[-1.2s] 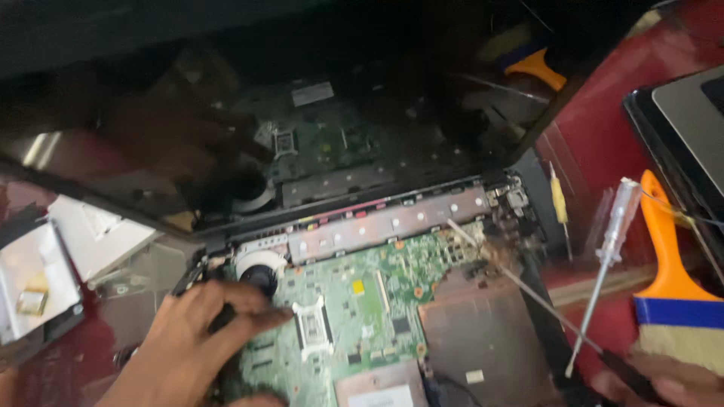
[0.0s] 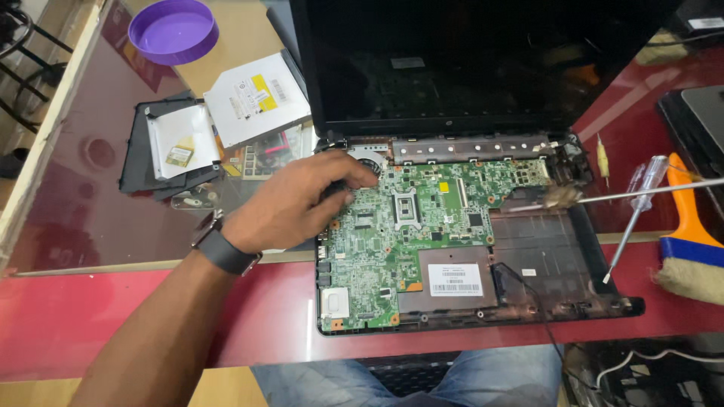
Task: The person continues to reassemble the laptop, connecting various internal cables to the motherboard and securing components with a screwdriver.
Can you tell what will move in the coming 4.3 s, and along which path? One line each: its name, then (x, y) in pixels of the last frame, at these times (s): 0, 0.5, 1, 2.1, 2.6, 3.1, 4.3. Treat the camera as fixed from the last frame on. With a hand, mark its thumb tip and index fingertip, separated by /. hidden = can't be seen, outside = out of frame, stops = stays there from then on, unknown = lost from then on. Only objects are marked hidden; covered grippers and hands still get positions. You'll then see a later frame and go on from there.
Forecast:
long screwdriver with black and blue handle: hidden (655, 181) (659, 161) (602, 152) (615, 170) (620, 161) outside
left hand: (344, 195)/(372, 182) (370, 246)/(380, 231) (370, 249)/(383, 232) stops

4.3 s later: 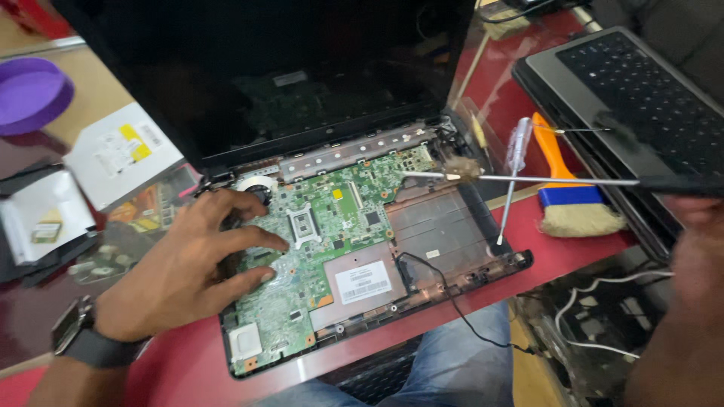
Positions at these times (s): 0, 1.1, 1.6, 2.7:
long screwdriver with black and blue handle: (600, 182) (396, 284) (90, 292) (135, 230)
left hand: (273, 276)/(287, 252) (296, 295)/(317, 266) (43, 389)/(51, 336) (246, 271)/(241, 234)
right hand: (707, 223)/(692, 203) (481, 238)/(468, 196) (474, 237)/(455, 217) (511, 212)/(508, 212)

